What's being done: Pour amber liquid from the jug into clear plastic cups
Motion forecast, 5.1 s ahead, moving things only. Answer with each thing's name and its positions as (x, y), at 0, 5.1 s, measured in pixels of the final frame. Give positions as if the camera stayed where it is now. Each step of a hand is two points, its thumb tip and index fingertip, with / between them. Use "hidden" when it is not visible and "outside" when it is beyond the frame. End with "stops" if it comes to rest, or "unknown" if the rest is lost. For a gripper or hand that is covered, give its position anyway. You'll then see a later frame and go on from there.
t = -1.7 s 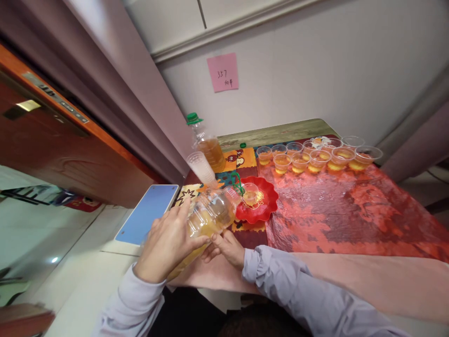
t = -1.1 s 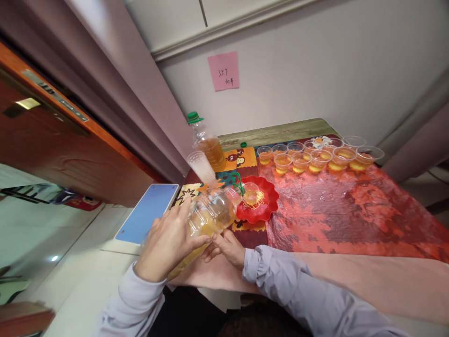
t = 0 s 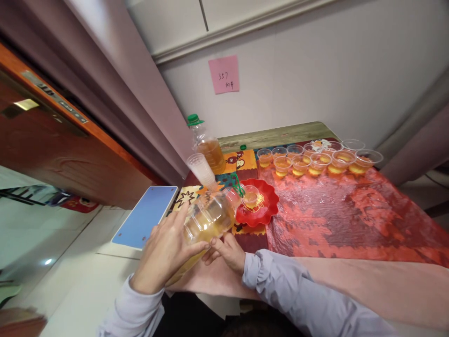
open clear jug with green handle: (203, 226) (163, 259)
left hand: (205, 238)/(190, 202) (178, 273)/(143, 262)
right hand: (208, 239)/(201, 246) (254, 199)/(255, 201)

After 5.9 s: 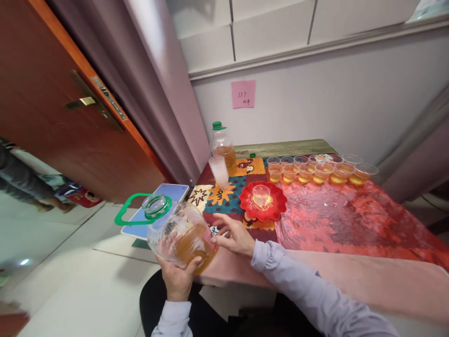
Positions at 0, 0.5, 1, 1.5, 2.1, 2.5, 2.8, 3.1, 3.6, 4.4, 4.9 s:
open clear jug with green handle: (180, 238) (212, 217) (216, 217) (220, 211) (220, 209) stops
left hand: (199, 251)/(166, 236) (216, 230)/(190, 209) (220, 228)/(202, 201) (223, 222)/(210, 193) (224, 221)/(214, 191) (224, 220)/(213, 191) (224, 218)/(215, 193) (224, 218)/(214, 192) (224, 218)/(215, 194) (225, 218)/(215, 192) (223, 218)/(214, 190)
right hand: (209, 241)/(211, 216) (216, 238)/(219, 217) (220, 231)/(217, 240) (227, 225)/(217, 234) (227, 224)/(215, 231) (227, 223)/(214, 230) (229, 222)/(214, 229) stops

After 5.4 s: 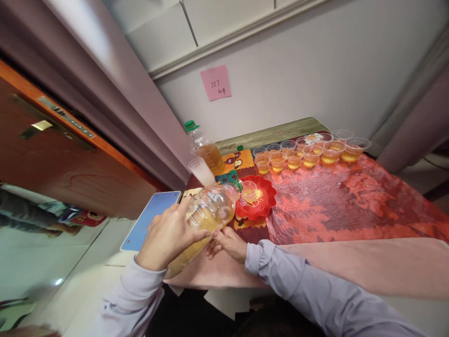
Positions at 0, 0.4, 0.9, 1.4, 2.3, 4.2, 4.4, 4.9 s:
open clear jug with green handle: (205, 216) (205, 216) (204, 217) (203, 220) (169, 254) hidden hidden (171, 255)
clear plastic cup: (249, 192) (249, 192) (249, 192) (249, 192) (249, 192) (362, 162) (364, 163) (368, 165)
left hand: (206, 228)/(194, 198) (206, 228)/(193, 199) (206, 229)/(194, 199) (209, 228)/(191, 199) (180, 262)/(149, 256) unknown
right hand: (212, 231)/(202, 239) (212, 232)/(201, 238) (212, 231)/(202, 238) (210, 232)/(207, 238) (227, 229)/(226, 227) (348, 155)/(372, 155) unknown

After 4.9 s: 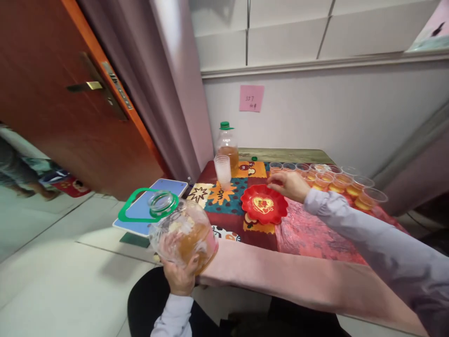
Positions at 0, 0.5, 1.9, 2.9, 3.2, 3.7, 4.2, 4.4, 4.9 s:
open clear jug with green handle: (183, 236) (185, 238) (186, 235) (202, 214) (210, 210) (221, 214) stops
clear plastic cup: hidden (222, 165) (265, 200) stops
left hand: (197, 251)/(167, 235) (197, 257)/(168, 238) (199, 254)/(168, 235) (207, 227)/(185, 210) (212, 224)/(191, 205) (226, 223)/(206, 196) (228, 226)/(210, 195) (227, 226)/(214, 194) (225, 224)/(215, 192)
right hand: (270, 184)/(269, 183) (222, 164)/(223, 167) (267, 201)/(266, 202) (231, 223)/(225, 215) (229, 227)/(224, 212) (228, 233)/(229, 213) (229, 229)/(228, 224) (230, 229)/(225, 225) (232, 226)/(225, 227)

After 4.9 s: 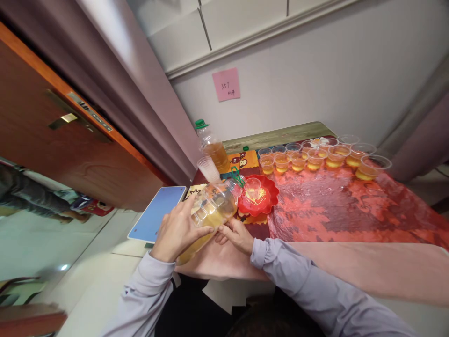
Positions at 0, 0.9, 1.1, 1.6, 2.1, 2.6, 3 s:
left hand: (211, 226)/(197, 196) (211, 223)/(199, 192) (211, 221)/(200, 191) (212, 220)/(202, 188) stops

